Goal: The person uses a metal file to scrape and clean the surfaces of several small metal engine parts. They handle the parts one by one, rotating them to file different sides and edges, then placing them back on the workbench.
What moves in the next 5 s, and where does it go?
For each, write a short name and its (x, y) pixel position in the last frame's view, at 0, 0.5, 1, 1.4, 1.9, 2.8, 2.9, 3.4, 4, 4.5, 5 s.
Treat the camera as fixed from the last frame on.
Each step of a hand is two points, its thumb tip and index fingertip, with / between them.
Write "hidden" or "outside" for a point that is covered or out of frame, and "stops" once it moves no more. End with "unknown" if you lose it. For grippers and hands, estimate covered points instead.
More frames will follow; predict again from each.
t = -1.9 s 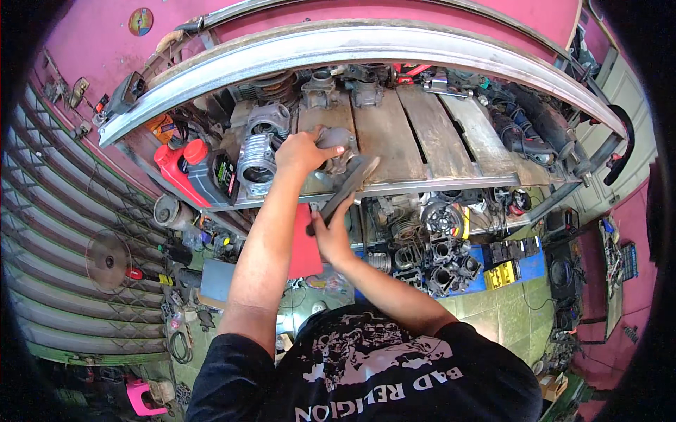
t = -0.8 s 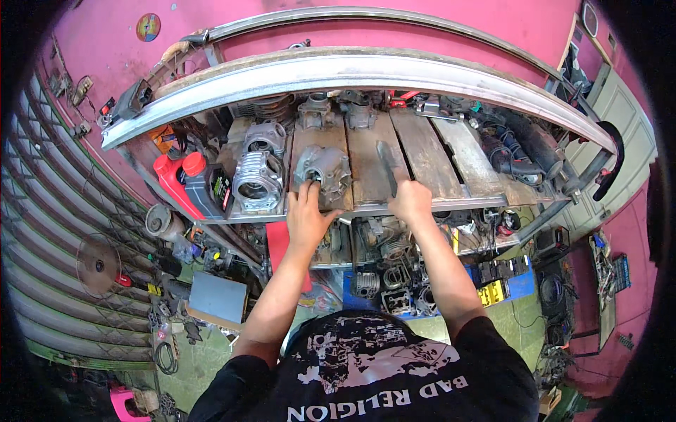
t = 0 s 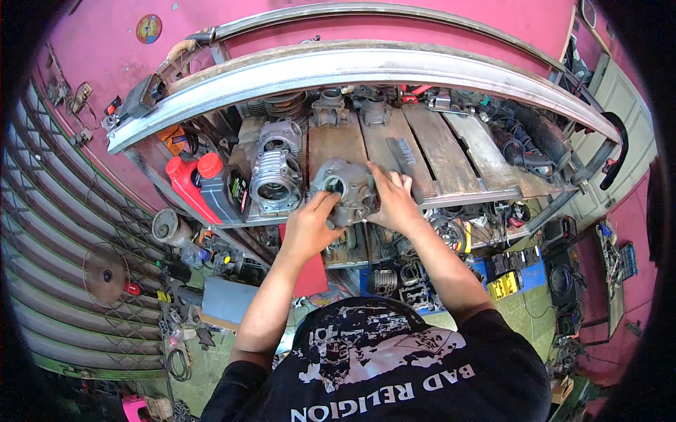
grey metal cylinder head: (344, 191) (353, 185) (346, 180) (343, 176) (328, 174) stops
wooden-handled wire brush: (404, 165) (404, 165) (404, 165) (402, 165) (420, 173) (349, 164) (327, 199) (334, 198) (330, 191) (328, 181) (371, 175)
left hand: (341, 229)/(337, 195) (334, 183)/(325, 176) (327, 177)/(320, 180) (323, 181)/(317, 193) (304, 183)/(311, 204) (309, 194)/(316, 200) stops
right hand: (368, 216)/(369, 162) (365, 183)/(370, 147) (354, 169)/(372, 140) (404, 185)/(416, 171) (417, 197)/(428, 174) (371, 219)/(362, 193) (372, 231)/(361, 206) (370, 229)/(363, 202) (363, 228)/(354, 202) (364, 224)/(354, 198) (379, 230)/(376, 203)

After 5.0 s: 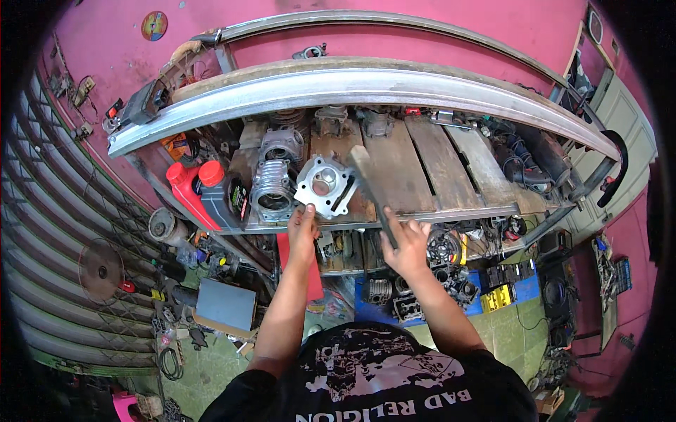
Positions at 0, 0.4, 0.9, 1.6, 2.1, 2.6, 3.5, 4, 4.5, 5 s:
grey metal cylinder head: (325, 186) (327, 188) (325, 188) (345, 208) (350, 175) (344, 180) (337, 190) (340, 189) (340, 187) (339, 159)
wooden-handled wire brush: (374, 193) (412, 177) (399, 177) stops
left hand: (308, 206)/(311, 213) (308, 205)/(311, 216) (311, 207)/(313, 213) (331, 229)/(326, 218) (332, 197)/(333, 191) (331, 202)/(331, 192) (326, 224)/(310, 204) (327, 218)/(330, 181) (322, 217)/(331, 179) (324, 178)/(324, 145)
right hand: (378, 243)/(377, 217) (421, 208)/(419, 185) (397, 208)/(405, 184) (343, 232)/(344, 226) (375, 203)/(368, 175) (369, 200)/(356, 178) (359, 222)/(352, 198) (361, 214)/(352, 184) (361, 206)/(350, 177) (357, 173)/(343, 145)

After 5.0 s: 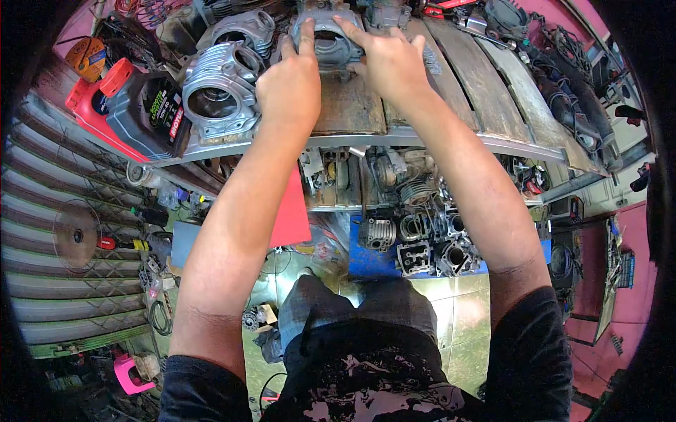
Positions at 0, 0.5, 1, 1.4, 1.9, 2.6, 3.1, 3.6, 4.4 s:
grey metal cylinder head: (325, 42) (316, 26) stops
finned metal cylinder head: (378, 234) (378, 234) (378, 234) (378, 234) (378, 234) (377, 233) (368, 247) (345, 293) (368, 56)
left hand: (301, 70)/(301, 20) (299, 50)/(288, 9) (299, 44)/(287, 8) (352, 173)/(346, 159) (337, 295)/(334, 286) (374, 244)/(359, 234) (364, 261)/(349, 244) (341, 305)/(332, 289) (352, 77)/(330, 49)
right hand: (354, 65)/(332, 21) (349, 41)/(332, 10) (348, 39)/(336, 13) (383, 157)/(377, 121) (405, 306)/(411, 291) (375, 250)/(391, 226) (364, 266)/(381, 241) (337, 308)/(360, 286) (355, 87)/(398, 57)

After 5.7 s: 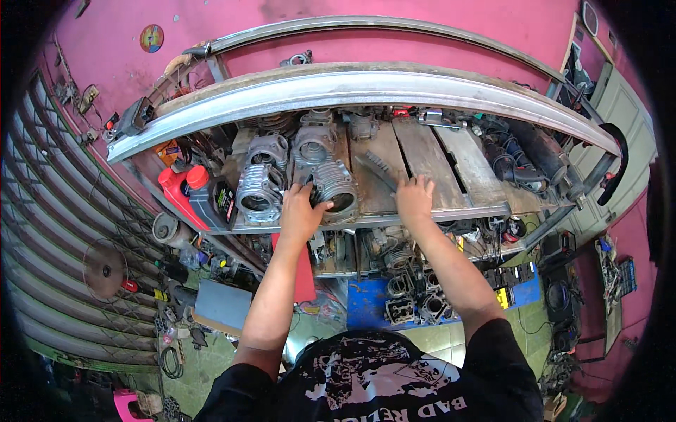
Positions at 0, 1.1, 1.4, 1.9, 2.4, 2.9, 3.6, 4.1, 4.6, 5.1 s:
wooden-handled wire brush: (381, 173) (333, 166) (350, 187) (337, 193) (327, 181) (323, 166) (361, 193) (361, 172) (359, 172) (372, 190)
right hand: (398, 191)/(404, 180) (345, 200)/(345, 175) (356, 221)/(356, 193) (345, 228)/(340, 201) (337, 220)/(330, 190) (333, 202)/(328, 173) (369, 233)/(366, 205) (375, 201)/(375, 178) (368, 198)/(369, 175) (373, 210)/(378, 191)

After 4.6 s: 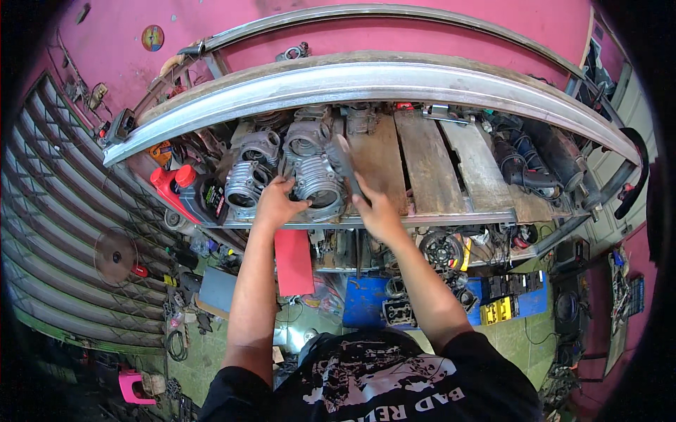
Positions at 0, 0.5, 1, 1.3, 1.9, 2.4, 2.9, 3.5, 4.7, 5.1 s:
wooden-handled wire brush: (349, 170) (363, 189) (364, 187) (359, 202) (363, 202) (365, 226) (362, 228) (365, 193) (362, 205) (356, 210)
left hand: (306, 205)/(292, 181) (308, 210)/(294, 179) (308, 210)/(295, 179) (315, 206)/(294, 180) (315, 206)/(296, 180) (306, 207)/(292, 181) (303, 208)/(292, 179) (300, 205)/(295, 177) (322, 208)/(303, 186) (329, 210)/(312, 196)
right hand: (356, 198)/(359, 174) (362, 211)/(370, 190) (364, 217)/(373, 192) (354, 236)/(367, 210) (361, 231)/(374, 204) (366, 244)/(376, 221) (361, 251)/(372, 229) (372, 212)/(372, 191) (355, 223)/(371, 203) (345, 237)/(366, 214)

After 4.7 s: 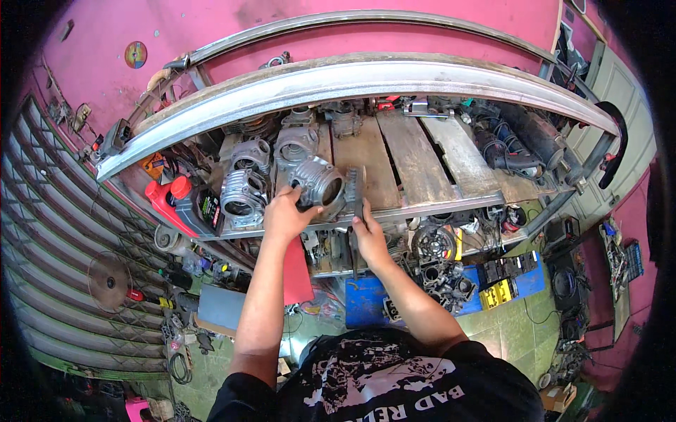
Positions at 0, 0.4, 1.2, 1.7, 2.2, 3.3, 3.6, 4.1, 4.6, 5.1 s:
wooden-handled wire brush: (356, 203) (351, 208) (343, 208) (352, 202) (346, 200) (356, 207) (343, 213) (343, 198) (337, 191) (330, 191)
finned metal cylinder head: (317, 185) (316, 189) (311, 187) (310, 192) (315, 189) (312, 190) (311, 192) (310, 189) (308, 189) (304, 191)
left hand: (317, 209)/(297, 190) (325, 210)/(307, 199) (322, 208)/(308, 201) (303, 193)/(282, 190) (308, 196)/(288, 210) (317, 206)/(301, 200) (315, 194)/(297, 170) (315, 195)/(294, 172) (312, 197)/(291, 173) (309, 197)/(290, 172)
right hand: (351, 221)/(364, 201) (343, 235)/(360, 211) (336, 235)/(354, 209) (352, 223)/(359, 204) (342, 225)/(357, 199) (346, 227)/(364, 206) (334, 234)/(354, 208) (338, 224)/(353, 193) (333, 222)/(345, 189) (328, 228)/(339, 188)

